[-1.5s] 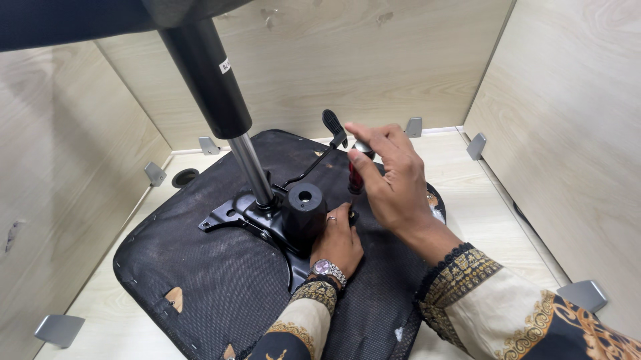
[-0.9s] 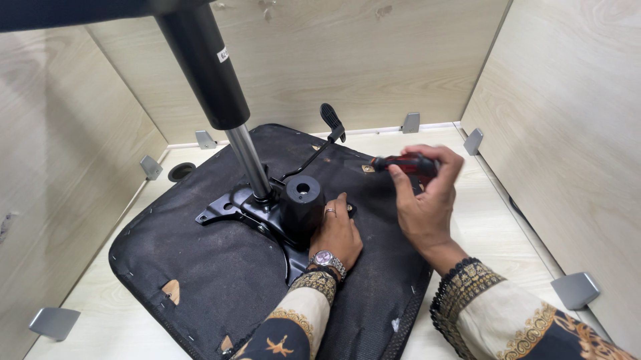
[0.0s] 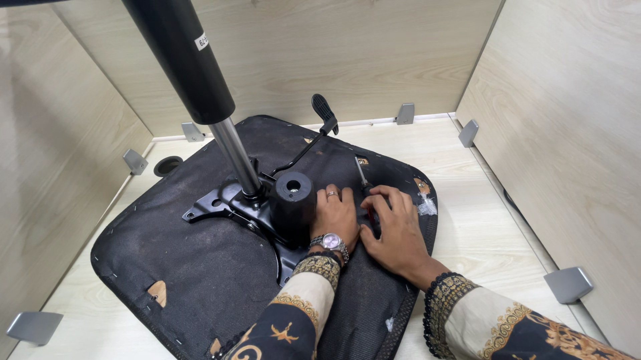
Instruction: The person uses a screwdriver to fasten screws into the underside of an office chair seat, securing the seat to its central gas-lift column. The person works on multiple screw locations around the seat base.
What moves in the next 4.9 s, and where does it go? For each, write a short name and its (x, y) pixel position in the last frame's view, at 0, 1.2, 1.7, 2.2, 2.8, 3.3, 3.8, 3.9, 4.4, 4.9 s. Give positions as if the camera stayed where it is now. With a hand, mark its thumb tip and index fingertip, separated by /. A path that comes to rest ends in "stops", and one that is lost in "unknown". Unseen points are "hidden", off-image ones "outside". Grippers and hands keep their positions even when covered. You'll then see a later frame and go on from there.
left hand: (356, 224)/(346, 196) (346, 232)/(330, 195) stops
right hand: (363, 229)/(366, 207) (349, 207)/(338, 197) (348, 209)/(337, 192) (345, 206)/(341, 189) (340, 209)/(347, 192) (339, 209)/(347, 199) (340, 206)/(349, 193) (341, 206)/(347, 199) (341, 205)/(341, 195) (344, 207)/(341, 197)

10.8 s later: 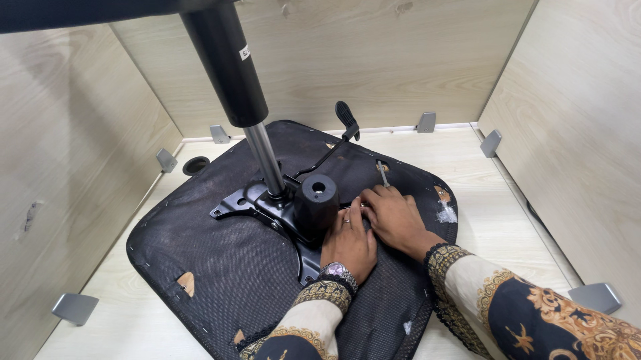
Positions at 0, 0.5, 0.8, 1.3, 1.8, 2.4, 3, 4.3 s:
small silver screw: (363, 207) (362, 208) (363, 207) hidden hidden (362, 215) (353, 222) (200, 263)
left hand: (370, 232)/(354, 198) (370, 232)/(352, 195) (368, 235)/(351, 196) (368, 235)/(353, 196) (368, 231)/(351, 196) (362, 222)/(358, 212) (353, 227)/(351, 216) (193, 263)/(194, 253)
right hand: (366, 209)/(364, 199) (363, 209)/(366, 201) (364, 208)/(363, 194) (366, 210)/(365, 200) (365, 208)/(366, 206) (367, 217)/(362, 202) (359, 225)/(356, 214) (199, 263)/(200, 254)

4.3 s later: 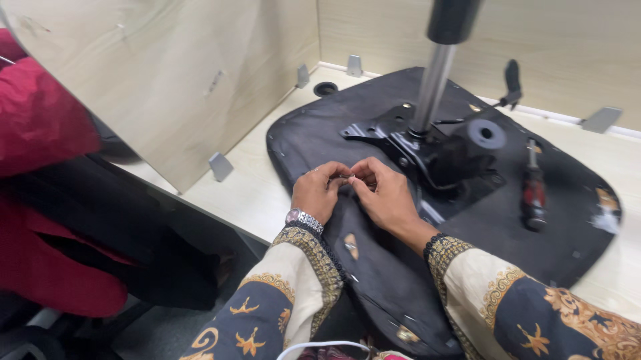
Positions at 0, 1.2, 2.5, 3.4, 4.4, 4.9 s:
red and black screwdriver: (533, 190) (533, 190) (533, 190) (523, 170) (584, 105) (585, 103)
small silver screw: (351, 179) (271, 144) hidden hidden hidden hidden
small silver screw: (542, 141) (542, 141) (542, 141) (542, 141) (542, 141) (535, 130)
left hand: (342, 177)/(345, 169) (273, 143)/(271, 139) (417, 177)/(416, 174) (502, 201)/(498, 177) (517, 145)/(503, 132) (517, 143)/(507, 141)
right hand: (354, 178)/(354, 171) (263, 140)/(268, 130) (476, 204)/(479, 201) (514, 203)/(520, 176) (622, 79)/(627, 80) (619, 74)/(624, 76)

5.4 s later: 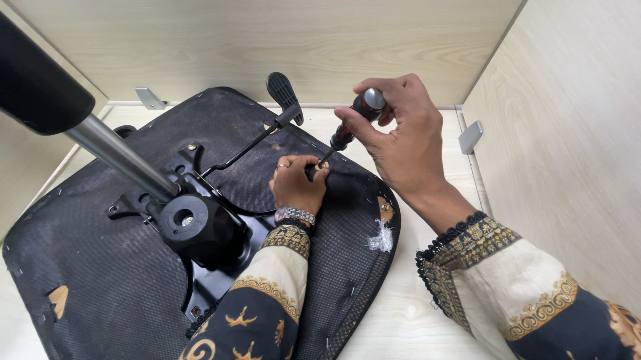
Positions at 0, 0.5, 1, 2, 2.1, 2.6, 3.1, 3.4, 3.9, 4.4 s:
red and black screwdriver: (351, 127) (351, 127) (350, 127) (332, 120) (327, 124) (319, 121) (315, 135) (317, 132) (320, 123) (298, 103)
right hand: (339, 112)/(358, 92) (343, 111)/(374, 88) (343, 109)/(373, 90) (325, 101)/(329, 62) (315, 104)/(323, 78) (326, 108)/(311, 86) (309, 111)/(305, 91) (322, 133)/(306, 114) (296, 125)/(299, 96) (289, 68)/(275, 65)

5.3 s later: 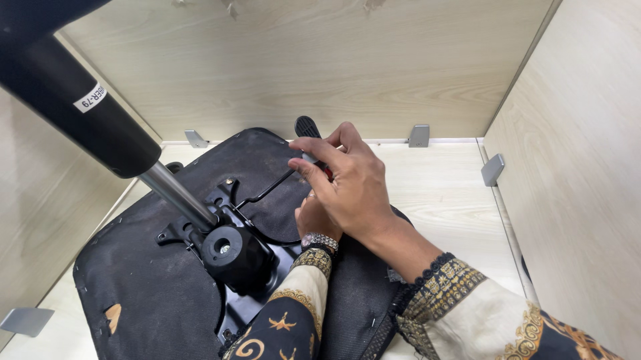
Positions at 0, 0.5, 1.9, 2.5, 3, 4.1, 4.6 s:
red and black screwdriver: (322, 170) (343, 150) (357, 143) (359, 147) (359, 150) (354, 151) (352, 160)
right hand: (298, 162)/(297, 146) (336, 122)/(335, 115) (355, 115)/(363, 105) (354, 119)/(357, 97) (360, 120)/(363, 106) (354, 118)/(358, 105) (357, 129)/(347, 117)

